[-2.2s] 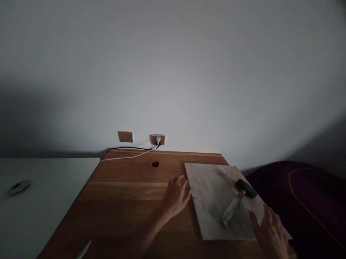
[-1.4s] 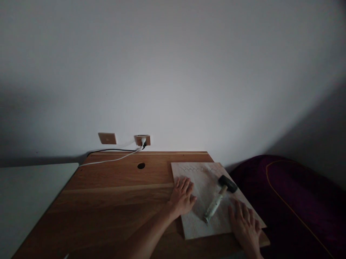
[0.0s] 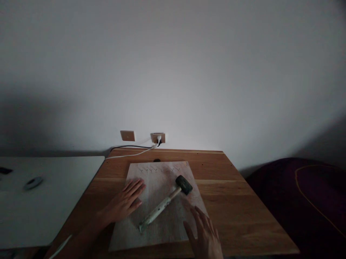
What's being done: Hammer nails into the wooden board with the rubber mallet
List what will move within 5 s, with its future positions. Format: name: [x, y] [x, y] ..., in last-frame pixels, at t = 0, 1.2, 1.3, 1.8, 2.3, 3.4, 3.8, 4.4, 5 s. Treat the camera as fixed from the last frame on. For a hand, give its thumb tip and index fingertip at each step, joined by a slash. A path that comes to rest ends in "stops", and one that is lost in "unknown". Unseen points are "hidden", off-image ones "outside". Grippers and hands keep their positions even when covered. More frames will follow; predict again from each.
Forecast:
left hand: [140, 201]/[147, 187] [141, 173]/[145, 167] [140, 173]/[144, 167] [140, 172]/[146, 170] [143, 168]/[145, 168] [148, 168]/[149, 170] [150, 175]/[148, 176] [150, 171]/[153, 174] [154, 174]/[151, 176]
right hand: [186, 223]/[189, 208] [176, 170]/[179, 169] [177, 169]/[178, 168] [168, 177]/[167, 176] [174, 168]/[174, 170] [166, 169]/[167, 167] [167, 169]/[168, 170] [161, 176]/[162, 177] [162, 170]/[161, 170]

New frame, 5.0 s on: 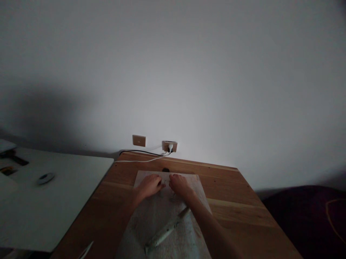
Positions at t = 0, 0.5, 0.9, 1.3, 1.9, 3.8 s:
wooden board: [166, 214] [166, 214] [166, 214] [166, 214] [166, 214] [129, 209]
left hand: [163, 185]/[160, 186] [162, 181]/[166, 184] [166, 179]/[167, 181] [167, 176]/[167, 177] [162, 184]/[160, 182] [93, 202]/[93, 195]
right hand: [172, 181]/[170, 181] [171, 184]/[168, 185] [176, 184]/[173, 181] [187, 190]/[183, 188] [207, 211]/[204, 207] [167, 247]/[163, 239]

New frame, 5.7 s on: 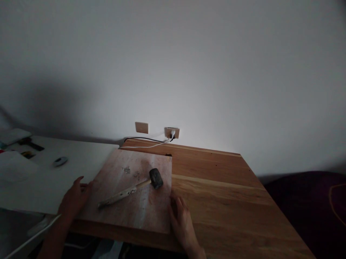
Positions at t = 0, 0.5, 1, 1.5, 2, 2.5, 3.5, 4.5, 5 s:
wooden board: [134, 187] [135, 187] [162, 196] [174, 202] stops
rubber mallet: [136, 188] [136, 188] [136, 188] [136, 188] [184, 204] [192, 194] [207, 210] [199, 211] [193, 211]
right hand: [171, 204]/[167, 197] [173, 205]/[170, 197] [205, 203]/[203, 204] [215, 212]/[215, 209] [198, 202]/[196, 203] [204, 196]/[205, 203] [203, 199]/[201, 196] [197, 201]/[194, 205] [195, 207]/[193, 203]

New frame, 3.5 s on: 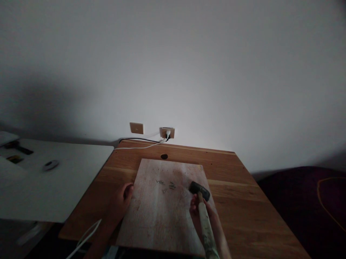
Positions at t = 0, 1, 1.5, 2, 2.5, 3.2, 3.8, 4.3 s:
rubber mallet: [203, 210] [195, 212] [190, 212] [196, 213] [194, 213] [194, 214] [198, 212] [193, 215]
right hand: [199, 199]/[198, 196] [193, 201]/[191, 206] [192, 208]/[189, 203] [195, 211]/[190, 208] [194, 214]/[191, 205] [195, 212]/[191, 204] [195, 212]/[192, 200] [193, 218]/[189, 200]

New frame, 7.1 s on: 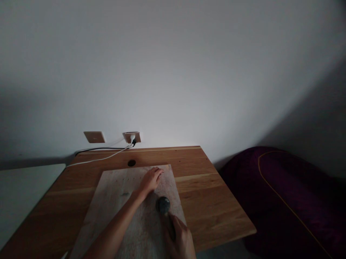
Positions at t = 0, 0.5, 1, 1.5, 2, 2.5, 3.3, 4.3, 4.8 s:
small pile of nails: [125, 194] [131, 194] [136, 194] [144, 196] [145, 195] stops
left hand: [157, 177]/[164, 174] [137, 186]/[142, 181] [135, 197]/[137, 192] [143, 199]/[148, 196] [142, 200]/[149, 196] [137, 202]/[148, 194] [147, 201]/[152, 189] [145, 201]/[155, 192] [159, 179]/[161, 175]

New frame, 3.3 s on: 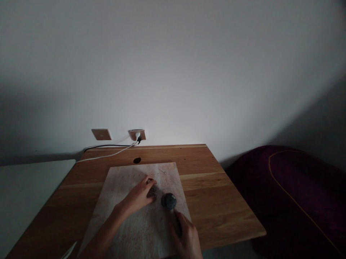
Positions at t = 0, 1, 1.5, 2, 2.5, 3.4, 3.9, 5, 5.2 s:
rubber mallet: [174, 217] [174, 217] [174, 217] [176, 218] [176, 214] [186, 190] [183, 187] [183, 191] [186, 196]
left hand: [152, 197]/[157, 186] [150, 197]/[160, 189] [164, 176]/[165, 172] [166, 173]/[164, 173] [165, 174]/[166, 174] [165, 174]/[165, 174] [165, 175]/[166, 170] [168, 175]/[166, 169] [166, 173]/[166, 173]
right hand: [173, 223]/[170, 212] [173, 224]/[171, 211] [173, 223]/[171, 213] [172, 222]/[172, 216] [169, 217]/[171, 219] [179, 187]/[183, 190] [176, 180]/[180, 184] [176, 187]/[181, 182] [179, 192]/[184, 188]

